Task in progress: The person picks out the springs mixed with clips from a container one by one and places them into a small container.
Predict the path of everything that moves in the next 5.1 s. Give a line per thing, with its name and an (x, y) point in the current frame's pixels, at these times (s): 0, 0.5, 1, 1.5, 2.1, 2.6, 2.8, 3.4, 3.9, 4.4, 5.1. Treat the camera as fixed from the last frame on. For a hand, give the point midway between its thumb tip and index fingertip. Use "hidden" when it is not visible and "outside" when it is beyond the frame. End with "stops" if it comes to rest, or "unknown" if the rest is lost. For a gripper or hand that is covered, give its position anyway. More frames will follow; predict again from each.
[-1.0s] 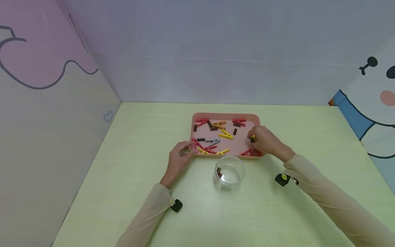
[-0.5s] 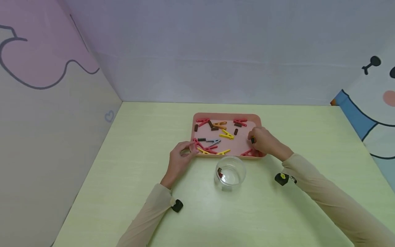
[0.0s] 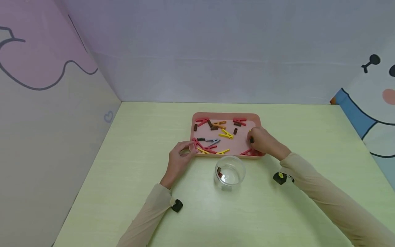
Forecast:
dark coil spring: (252, 140) (252, 140) (252, 141) (252, 144) (251, 147) (249, 151) (249, 153) (246, 161) (240, 168) (237, 175) (229, 182)
right hand: (247, 143) (247, 142) (249, 142) (250, 145) (249, 148) (248, 151) (247, 154) (243, 162) (239, 169) (237, 176) (236, 178)

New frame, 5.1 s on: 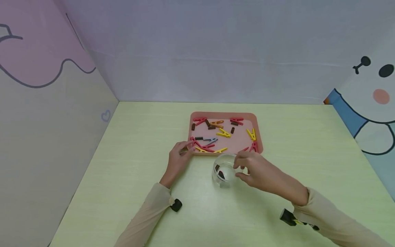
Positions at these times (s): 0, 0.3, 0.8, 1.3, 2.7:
right hand: (234, 175) (235, 168) (236, 160) (236, 150) (233, 133)

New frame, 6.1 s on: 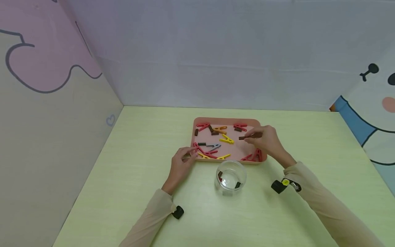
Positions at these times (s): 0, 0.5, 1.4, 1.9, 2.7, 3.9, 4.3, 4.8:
dark coil spring: (242, 138) (243, 140) (242, 146) (242, 149) (238, 155) (230, 174) stops
right hand: (245, 139) (246, 142) (244, 148) (245, 152) (241, 156) (235, 162) (237, 157) (240, 144)

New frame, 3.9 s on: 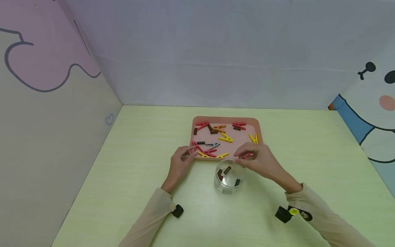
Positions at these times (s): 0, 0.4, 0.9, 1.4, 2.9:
right hand: (234, 159) (236, 154) (239, 142) (239, 137) (238, 130)

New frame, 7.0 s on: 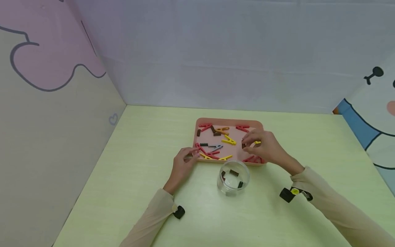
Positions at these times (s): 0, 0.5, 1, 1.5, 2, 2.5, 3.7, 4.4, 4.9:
dark coil spring: (244, 146) (245, 152) (245, 156) (244, 162) (244, 168) (243, 172) (239, 180) stops
right hand: (242, 148) (243, 154) (244, 159) (243, 164) (242, 170) (240, 175) (238, 168) (236, 154) (230, 147)

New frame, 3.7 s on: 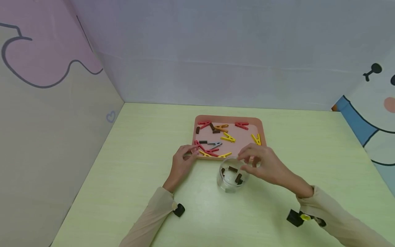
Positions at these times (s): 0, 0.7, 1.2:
right hand: (238, 165) (235, 152) (230, 144)

